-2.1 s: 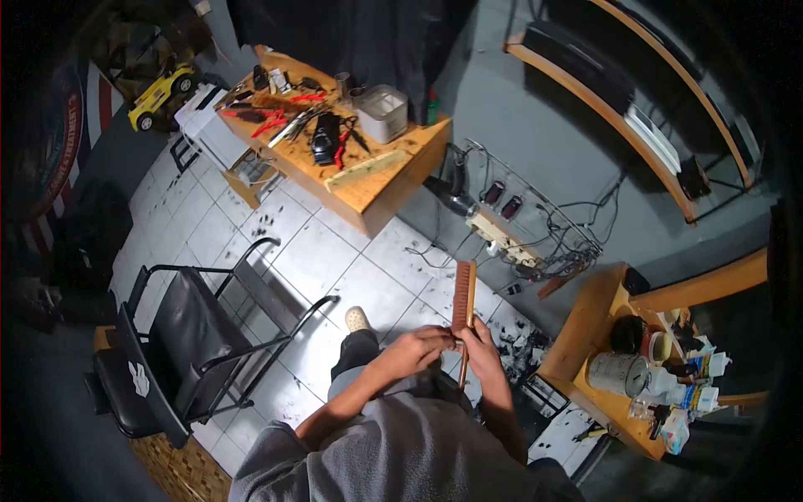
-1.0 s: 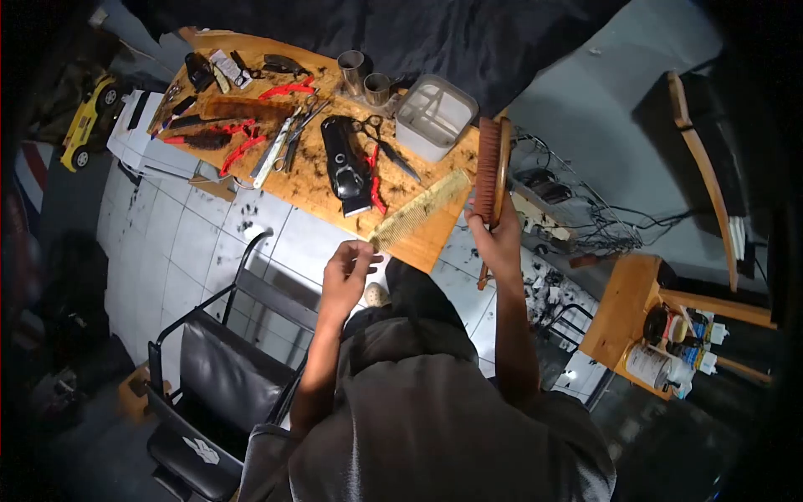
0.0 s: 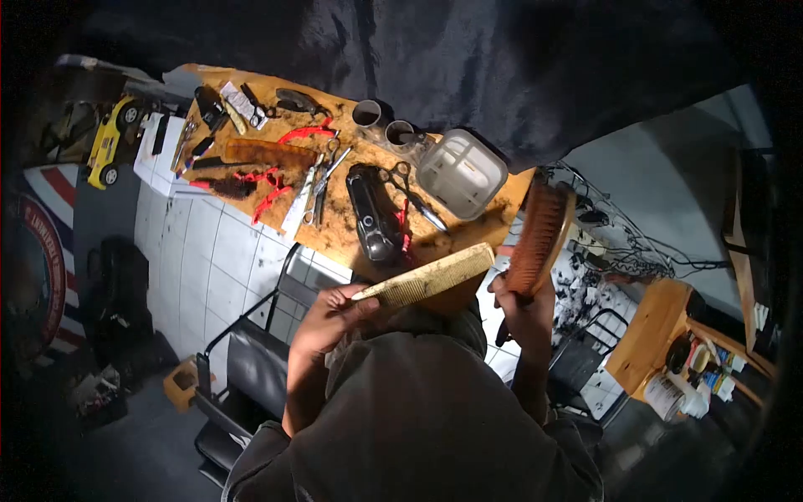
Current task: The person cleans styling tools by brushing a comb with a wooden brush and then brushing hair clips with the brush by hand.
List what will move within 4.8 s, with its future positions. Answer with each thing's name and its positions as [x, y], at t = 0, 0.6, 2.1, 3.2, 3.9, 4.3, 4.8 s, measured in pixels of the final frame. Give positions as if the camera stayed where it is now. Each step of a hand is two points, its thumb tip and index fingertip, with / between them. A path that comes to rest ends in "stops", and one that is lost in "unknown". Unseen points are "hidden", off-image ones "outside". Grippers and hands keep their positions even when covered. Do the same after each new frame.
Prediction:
wooden brush with brown bristles: [541, 248] [263, 215] [326, 163] [344, 154] [370, 187] [314, 167] [307, 143]
large pale yellow comb: [427, 279] [286, 193] [279, 180] [281, 172] [316, 166] [290, 169] [271, 190]
left hand: [376, 302]/[383, 299] [236, 212]/[246, 210] [231, 199]/[242, 193] [229, 183]/[236, 180] [258, 163]/[269, 153] [265, 168]/[288, 148] [245, 166]/[271, 180]
right hand: [497, 283]/[509, 252] [271, 250]/[278, 218] [312, 197]/[336, 183] [331, 186]/[356, 181] [328, 185]/[349, 188] [289, 190]/[304, 177] [300, 171]/[320, 158]

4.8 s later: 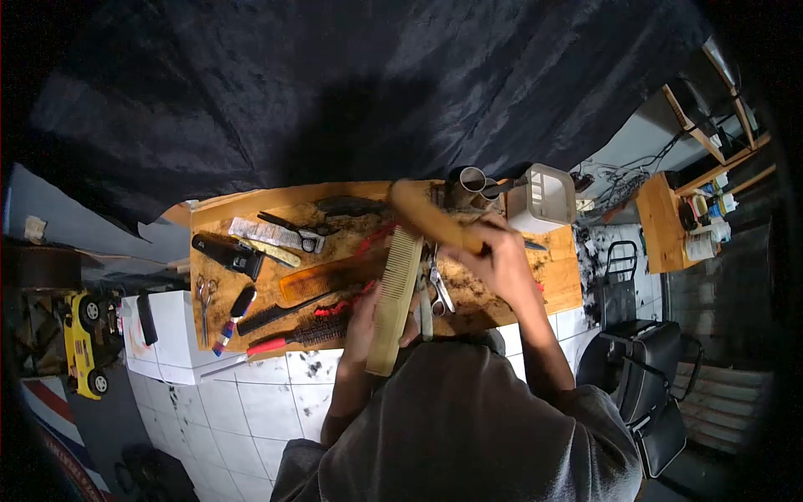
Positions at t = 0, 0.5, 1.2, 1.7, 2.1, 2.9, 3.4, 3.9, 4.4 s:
wooden brush with brown bristles: [442, 225] [405, 308] [424, 263] [397, 367] [462, 225] [411, 339] [435, 267] [458, 211] [426, 298]
large pale yellow comb: [395, 299] [382, 286] [392, 292] [385, 289] [395, 297] [394, 284] [400, 291] [393, 291] [395, 284]
left hand: [371, 281]/[411, 281] [357, 270]/[396, 271] [371, 269]/[407, 276] [365, 266]/[396, 270] [373, 272]/[412, 279] [371, 258]/[404, 268] [385, 275]/[415, 284] [368, 280]/[402, 287] [371, 270]/[403, 279]
right hand: [450, 252]/[464, 232] [440, 327]/[439, 293] [449, 299]/[457, 268] [438, 377]/[426, 338] [468, 264]/[481, 238] [446, 363]/[425, 321] [460, 301]/[459, 267] [471, 246]/[482, 217] [455, 329]/[457, 297]

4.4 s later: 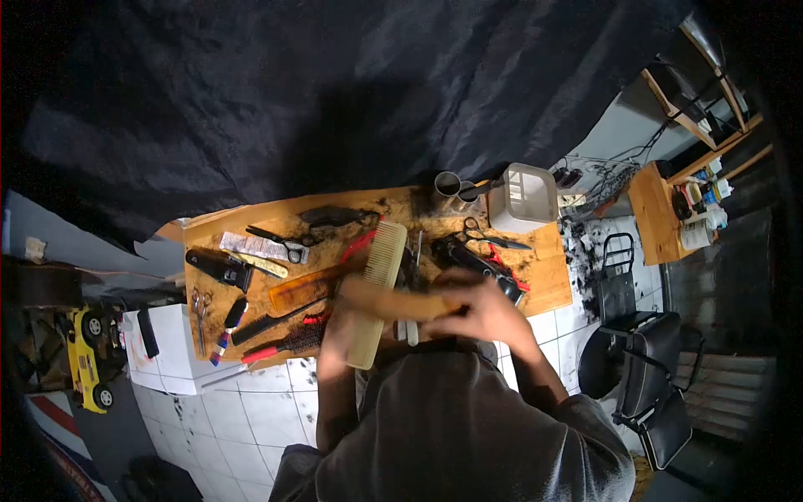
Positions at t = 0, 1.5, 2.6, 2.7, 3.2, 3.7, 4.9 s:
wooden brush with brown bristles: [404, 304] [540, 213] [467, 327] [486, 260] [471, 352] [499, 255] [543, 213]
large pale yellow comb: [376, 291] [457, 298] [451, 257] [454, 268] [442, 256] [445, 258] [475, 259]
left hand: [352, 279]/[385, 286] [441, 282]/[466, 302] [422, 247]/[461, 258] [433, 261]/[452, 268] [416, 246]/[450, 247] [422, 256]/[447, 247] [470, 283]/[459, 248]
right hand: [434, 333]/[435, 302] [548, 247]/[558, 224] [506, 345]/[502, 303] [513, 291]/[520, 259] [510, 344]/[500, 306] [516, 291]/[518, 252] [507, 247]/[509, 232]

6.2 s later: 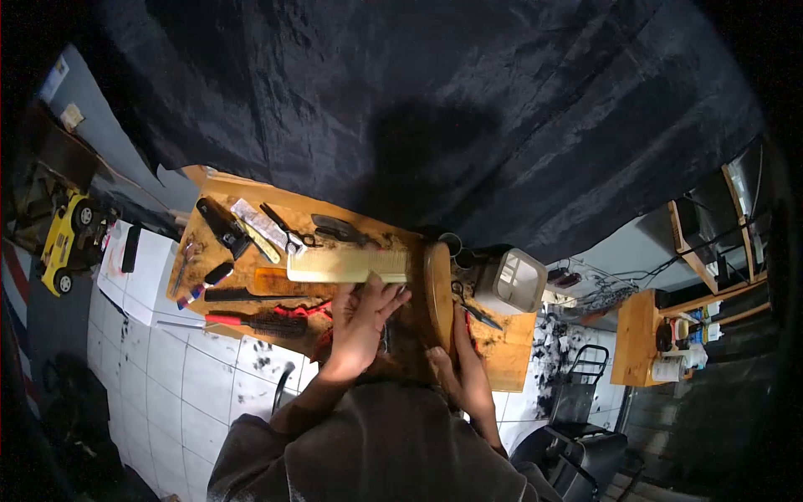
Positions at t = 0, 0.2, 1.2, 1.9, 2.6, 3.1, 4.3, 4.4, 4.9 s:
wooden brush with brown bristles: [439, 301] [478, 277] [456, 299] [460, 292] [467, 292] [475, 288] [491, 289] [477, 295] [486, 289]
large pale yellow comb: [350, 266] [402, 309] [376, 300] [381, 315] [385, 326] [393, 327] [394, 318] [375, 298] [394, 319]
left hand: [374, 285]/[379, 262] [416, 326]/[429, 313] [402, 314]/[410, 288] [421, 326]/[426, 308] [419, 338]/[423, 317] [422, 340]/[427, 329] [415, 331]/[427, 311] [394, 306]/[404, 284] [415, 330]/[425, 319]
right hand: [438, 350]/[458, 310] [464, 320]/[494, 281] [448, 345]/[470, 302] [451, 341]/[472, 297] [454, 342]/[477, 297] [459, 333]/[480, 295] [477, 334]/[499, 292] [467, 346]/[483, 302] [474, 334]/[491, 295]

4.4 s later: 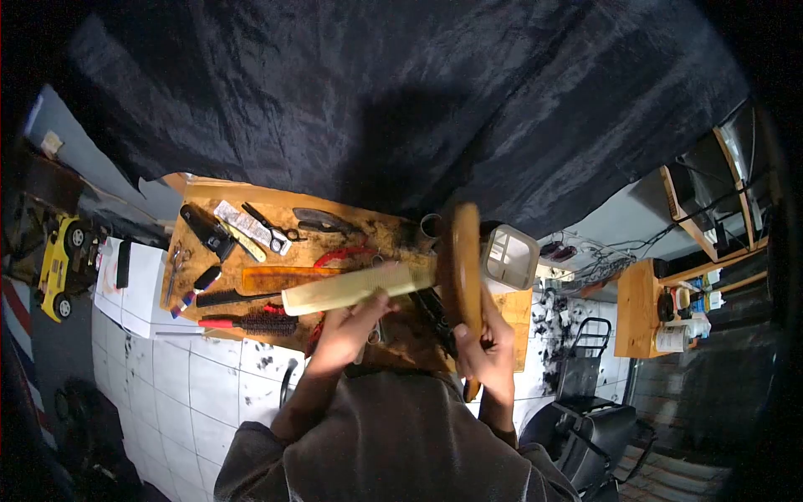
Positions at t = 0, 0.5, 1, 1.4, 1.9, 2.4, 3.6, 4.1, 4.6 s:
wooden brush with brown bristles: [464, 276] [474, 269] [473, 273] [445, 285] [432, 298] [426, 305] [422, 300] [428, 293] [446, 280]
large pale yellow comb: [359, 287] [381, 308] [396, 325] [392, 310] [390, 297] [378, 285] [389, 284] [389, 289] [409, 295]
left hand: [379, 294]/[388, 271] [403, 317]/[413, 305] [426, 337]/[426, 324] [413, 317]/[422, 311] [399, 312]/[400, 297] [392, 306]/[391, 290] [387, 302]/[391, 293] [385, 300]/[389, 289] [396, 310]/[401, 296]
right hand: [458, 330]/[471, 283] [464, 317]/[480, 275] [460, 318]/[480, 274] [444, 337]/[458, 292] [436, 350]/[449, 300] [433, 362]/[444, 310] [431, 351]/[441, 302] [438, 345]/[448, 298] [441, 334]/[456, 287]

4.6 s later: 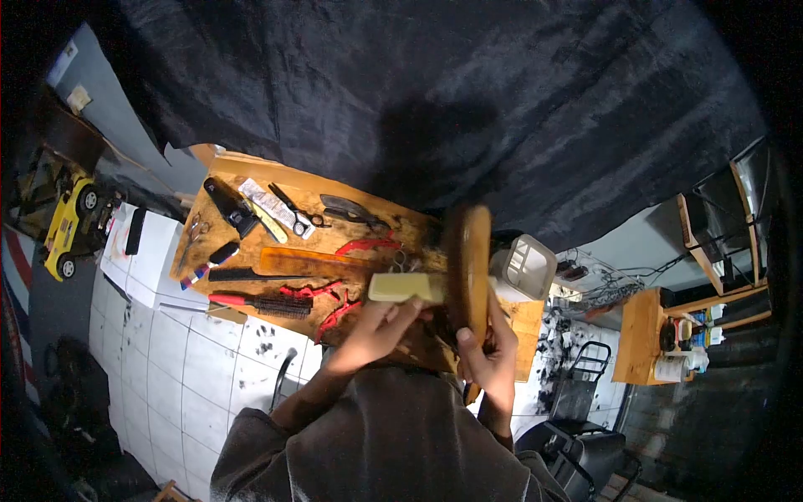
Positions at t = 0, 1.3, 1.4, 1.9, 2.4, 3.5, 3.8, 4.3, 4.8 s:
wooden brush with brown bristles: [470, 279] [438, 296] [431, 294] [428, 301] [468, 284] [440, 283] [420, 290] [412, 295] [409, 298]
large pale yellow comb: [434, 289] [426, 272] [445, 287] [425, 272] [437, 282] [453, 299] [460, 309] [447, 298] [435, 281]
left hand: [421, 303]/[426, 289] [406, 297]/[410, 284] [410, 316]/[416, 300] [402, 292]/[409, 279] [413, 299]/[419, 288] [414, 319]/[419, 301] [413, 342]/[423, 316] [414, 322]/[416, 313] [392, 304]/[400, 304]
right hand: [460, 331]/[479, 287] [446, 350]/[457, 302] [438, 350]/[449, 302] [440, 359]/[448, 307] [462, 341]/[477, 297] [436, 344]/[454, 292] [427, 346]/[441, 301] stops

